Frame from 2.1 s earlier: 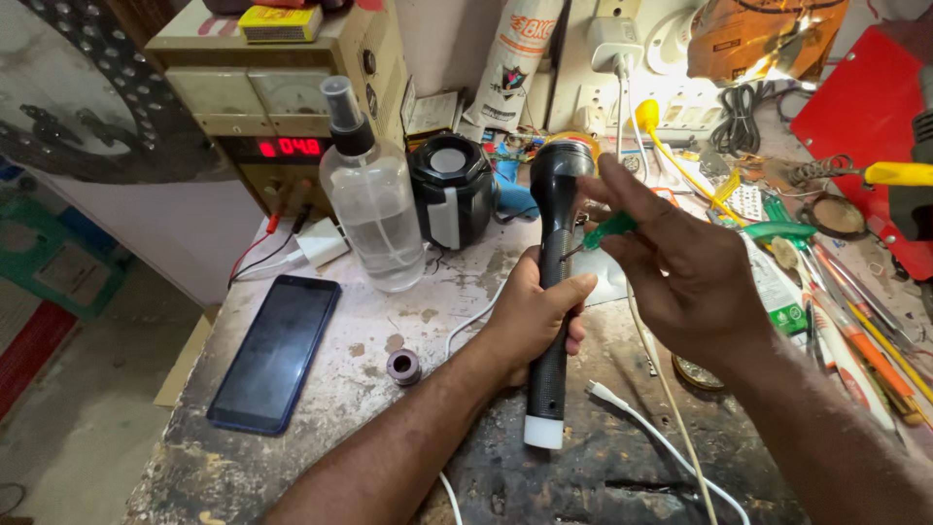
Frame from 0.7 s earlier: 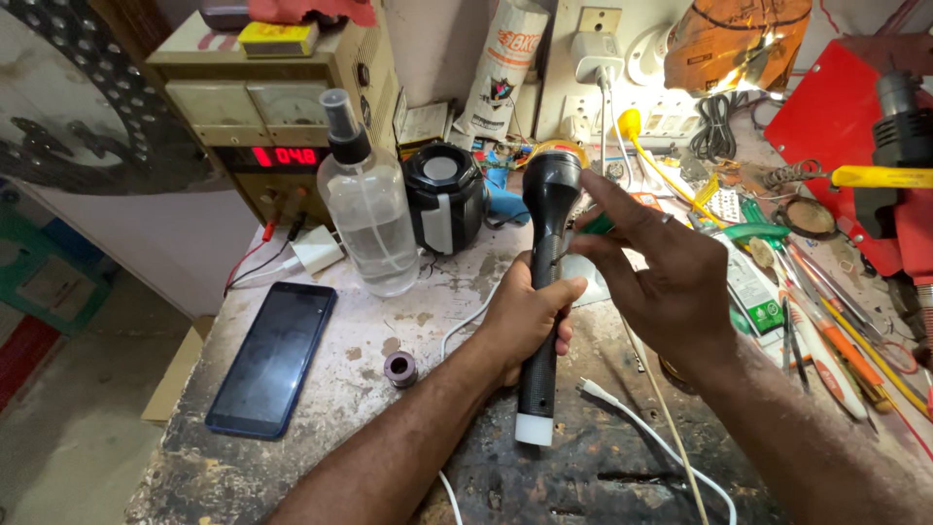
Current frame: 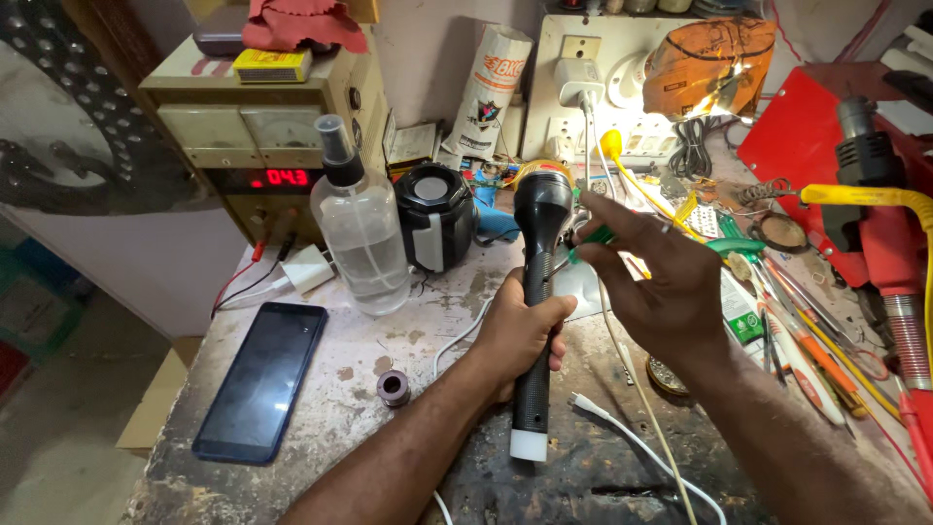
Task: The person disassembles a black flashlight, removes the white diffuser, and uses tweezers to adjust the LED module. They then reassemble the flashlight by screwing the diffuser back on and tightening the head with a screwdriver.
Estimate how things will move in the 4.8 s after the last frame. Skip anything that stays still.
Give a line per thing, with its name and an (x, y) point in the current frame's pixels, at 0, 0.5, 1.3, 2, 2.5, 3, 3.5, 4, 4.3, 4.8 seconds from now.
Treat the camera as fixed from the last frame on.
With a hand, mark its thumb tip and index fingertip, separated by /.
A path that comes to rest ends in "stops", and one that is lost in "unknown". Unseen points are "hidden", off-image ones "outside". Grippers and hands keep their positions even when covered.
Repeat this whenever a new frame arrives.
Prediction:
black flashlight with white tail cap: (538, 303) (539, 305) (538, 306) (539, 305) (539, 306) (535, 306) (544, 309) (540, 294) (530, 292) (541, 284)
green-handled screwdriver: (586, 246) (588, 248) (578, 254) (593, 244) (591, 242) (627, 272) (616, 294) (614, 298) (649, 270) (628, 317)
left hand: (574, 299)/(553, 290) (575, 300)/(553, 291) (576, 299)/(553, 293) (553, 294)/(546, 283) (552, 294)/(543, 289) (561, 307)/(546, 269) (572, 316)/(556, 274) (575, 301)/(555, 267) (518, 252)/(549, 249) (530, 252)/(557, 248)
right hand: (582, 251)/(588, 194) (586, 254)/(583, 193) (584, 242)/(581, 194) (581, 259)/(607, 198) (571, 253)/(613, 190) (614, 292)/(600, 265) (626, 315)/(609, 293) (629, 290)/(615, 319) (645, 283)/(651, 268) (627, 261)/(635, 224)

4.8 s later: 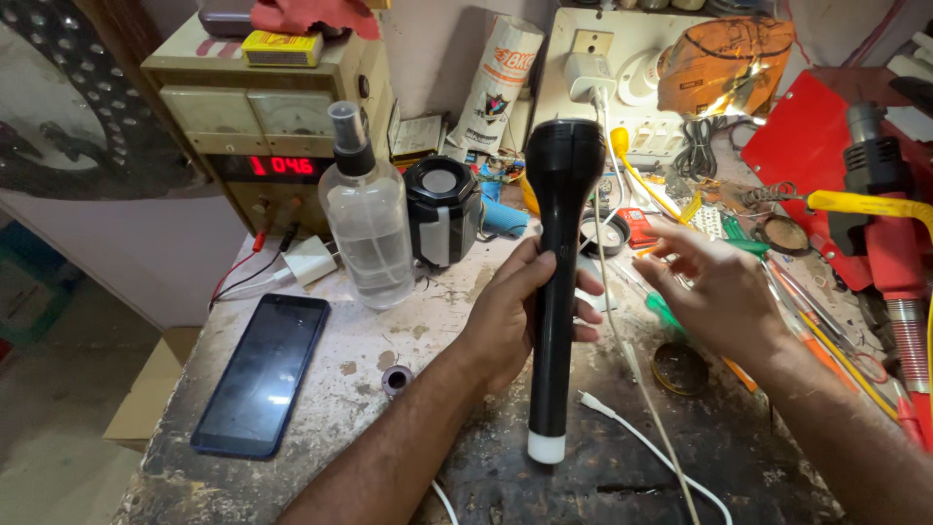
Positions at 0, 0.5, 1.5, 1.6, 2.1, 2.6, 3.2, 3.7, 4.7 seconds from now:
black flashlight with white tail cap: (555, 284) (583, 291) (609, 289) (608, 281) (634, 250) (618, 259) (564, 251) (561, 248) (554, 262)
left hand: (546, 252)/(572, 249) (578, 271)/(603, 289) (592, 289)/(631, 309) (598, 293)/(622, 307) (625, 310)/(617, 261) (609, 305)/(589, 247) (587, 252)/(585, 249) (575, 257)/(578, 241) (586, 282)/(578, 233)
right hand: (639, 265)/(647, 229) (627, 235)/(583, 227) (661, 224)/(621, 201) (661, 224)/(620, 198) (760, 263)/(716, 126) (788, 222)/(739, 99) (693, 122)/(605, 98) (663, 121)/(589, 87) (613, 134)/(559, 92)

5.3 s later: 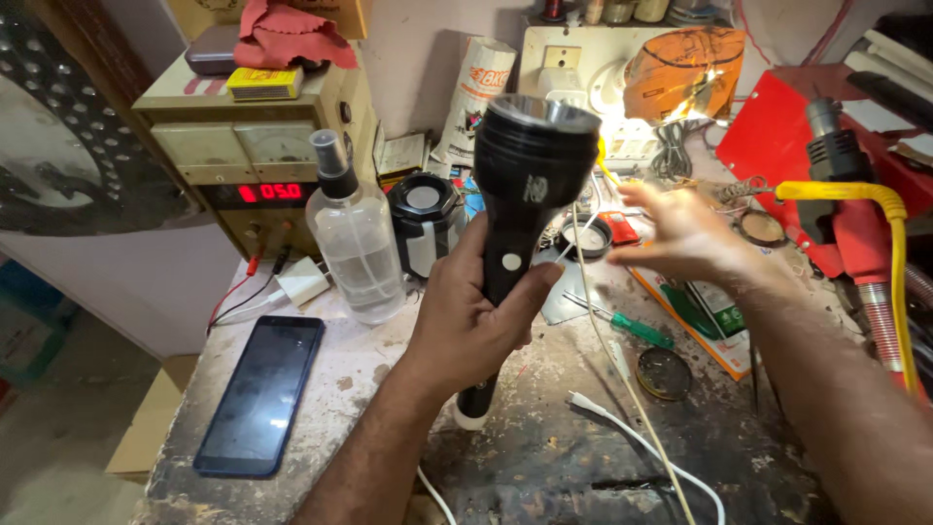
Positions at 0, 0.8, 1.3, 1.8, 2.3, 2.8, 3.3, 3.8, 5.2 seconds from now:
black flashlight with white tail cap: (506, 262) (553, 294) (560, 310) (561, 338) (563, 339) (556, 332) (558, 336) (557, 333) (551, 341)
black flashlight bezel ring: (585, 238) (699, 251) (732, 259) (720, 294) (711, 297) (707, 291) (714, 300) (703, 267) (718, 313)
left hand: (554, 272)/(536, 224) (577, 309)/(559, 267) (578, 334)/(568, 290) (579, 359)/(568, 325) (584, 358)/(571, 324) (574, 350)/(563, 315) (568, 349)/(569, 323) (593, 359)/(577, 326) (678, 379)/(635, 296)
right hand: (610, 261)/(621, 193) (686, 299)/(732, 184) (728, 296)/(723, 196) (714, 338)/(677, 248) (695, 309)/(660, 237) (703, 344)/(666, 257) (701, 336)/(661, 257) (730, 314)/(735, 291) (690, 339)/(670, 265)

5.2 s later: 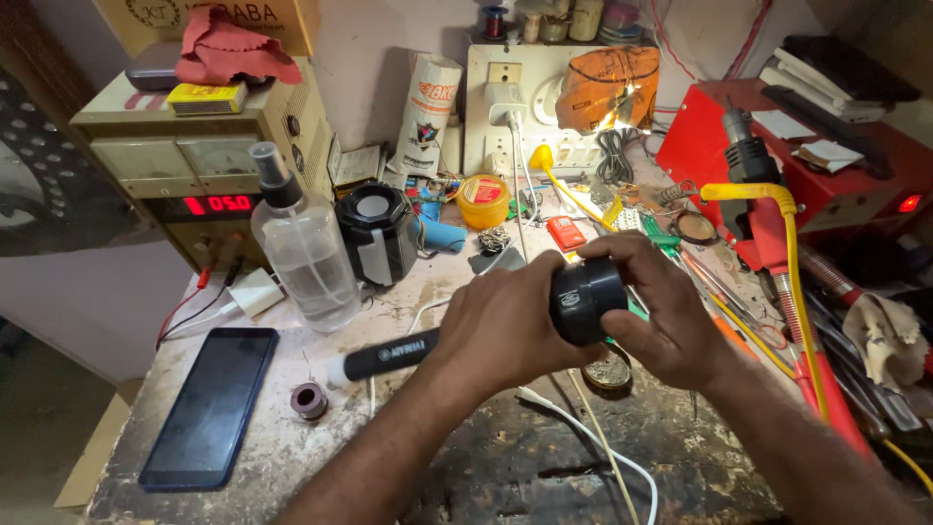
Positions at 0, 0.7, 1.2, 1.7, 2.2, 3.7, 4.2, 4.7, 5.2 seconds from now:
black flashlight with white tail cap: (484, 331) (483, 329) (480, 325) (464, 327) (460, 329) (461, 338) (463, 339) (459, 353) (467, 355)
black flashlight bezel ring: (609, 290) (615, 307) (630, 306) (609, 308) (612, 315) (608, 340) (622, 337) (614, 349) (621, 351)
left hand: (600, 360)/(561, 286) (582, 357)/(560, 288) (575, 357)/(564, 286) (587, 390)/(546, 281) (579, 365)/(564, 279) (574, 390)/(563, 305) (570, 352)/(573, 298) (571, 389)/(562, 276) (584, 408)/(565, 293)
right hand: (603, 320)/(587, 254) (616, 368)/(614, 261) (632, 328)/(620, 259) (608, 359)/(599, 271) (616, 359)/(596, 269) (603, 399)/(614, 287) (618, 334)/(600, 324) (597, 368)/(598, 306) (615, 404)/(599, 298)

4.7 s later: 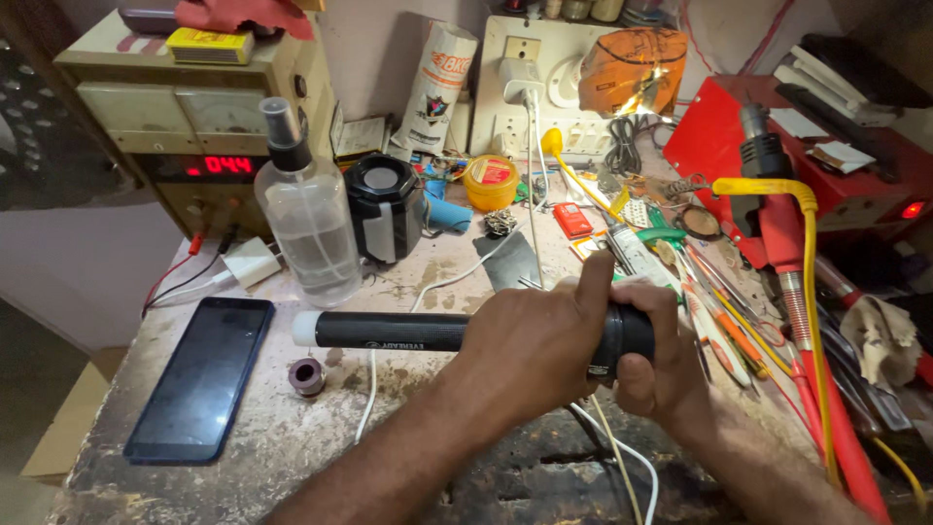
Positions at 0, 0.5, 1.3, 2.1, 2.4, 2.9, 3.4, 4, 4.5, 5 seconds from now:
black flashlight with white tail cap: (477, 334) (487, 336) (470, 326) (485, 300) (493, 277) (507, 293) (486, 304) (474, 304) stops
black flashlight bezel ring: (639, 338) (650, 340) (634, 310) (642, 290) (643, 262) (642, 268) (619, 280) (601, 286) stops
left hand: (590, 376)/(589, 262) (605, 396)/(592, 279) (587, 307)/(594, 245) (598, 287)/(598, 260) (615, 251)/(606, 237) (614, 322)/(580, 237) (607, 355)/(580, 252) (583, 337)/(558, 260) (576, 338)/(562, 262) (582, 354)/(565, 260)
right hand: (623, 356)/(622, 294) (643, 393)/(628, 286) (639, 303)/(605, 273) (656, 268)/(621, 255) (641, 219)/(618, 254) (645, 288)/(625, 234) (629, 284)/(597, 236) (604, 315)/(580, 252) (602, 323)/(582, 253) (605, 326)/(582, 255)

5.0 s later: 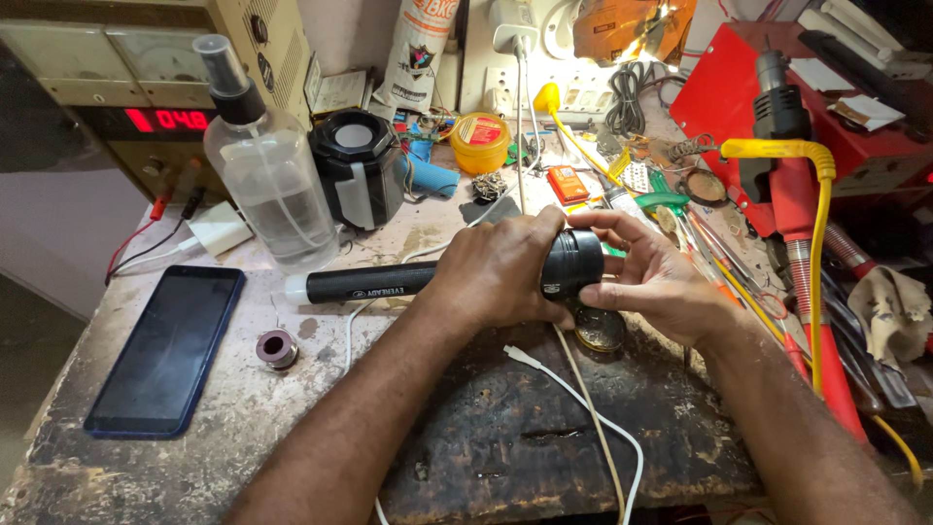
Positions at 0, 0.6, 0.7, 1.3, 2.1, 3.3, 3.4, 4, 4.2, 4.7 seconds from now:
left hand: (566, 331)/(551, 228) (563, 320)/(550, 234) (563, 312)/(554, 230) (561, 312)/(549, 238) (570, 313)/(545, 240) stops
right hand: (592, 301)/(570, 223) (584, 298)/(571, 223) (583, 302)/(568, 224) (588, 305)/(567, 229) (587, 291)/(562, 225) (586, 294)/(569, 227) (586, 293)/(570, 225) (590, 278)/(573, 226) (593, 300)/(577, 229) (593, 245)/(590, 216)

